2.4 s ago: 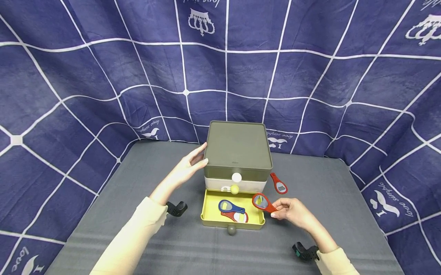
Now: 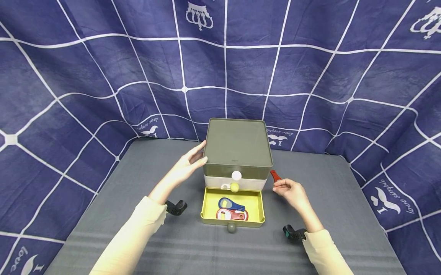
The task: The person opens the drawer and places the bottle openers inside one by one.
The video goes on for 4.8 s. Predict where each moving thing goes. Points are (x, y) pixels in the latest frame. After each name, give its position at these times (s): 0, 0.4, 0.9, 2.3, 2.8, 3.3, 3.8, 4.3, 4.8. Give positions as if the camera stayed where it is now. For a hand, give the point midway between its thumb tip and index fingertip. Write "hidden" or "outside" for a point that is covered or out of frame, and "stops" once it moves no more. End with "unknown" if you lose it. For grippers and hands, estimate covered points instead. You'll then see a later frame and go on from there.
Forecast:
red bottle opener: (277, 179) (278, 181) (278, 181) (285, 188) (283, 201) (261, 206) (238, 206) stops
right hand: (274, 190) (283, 185) (282, 184) (289, 191) (284, 201) (261, 206) (240, 207) (236, 208) (240, 205)

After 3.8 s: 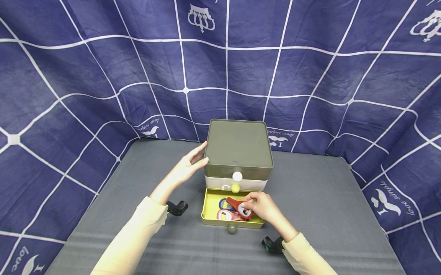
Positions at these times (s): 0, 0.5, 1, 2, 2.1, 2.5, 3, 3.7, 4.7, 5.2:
yellow drawer with a green knob: (234, 209) (234, 209) (234, 209) (234, 209) (234, 209) (234, 209) (233, 209) (234, 204) (235, 194) (234, 194)
right hand: (241, 208) (237, 209) (241, 206) (251, 219) (248, 225) (235, 240) (227, 237) (225, 226) (228, 204) (228, 204)

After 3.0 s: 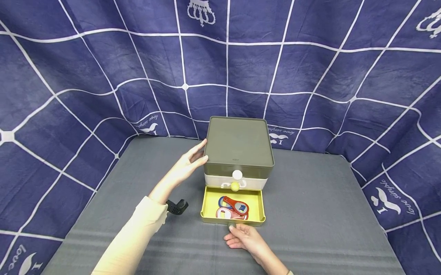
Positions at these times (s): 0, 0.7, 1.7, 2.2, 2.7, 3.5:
yellow drawer with a green knob: (233, 207) (234, 202) (234, 192) stops
right hand: (226, 235) (224, 225) (227, 202) (227, 202) (227, 203) (247, 204)

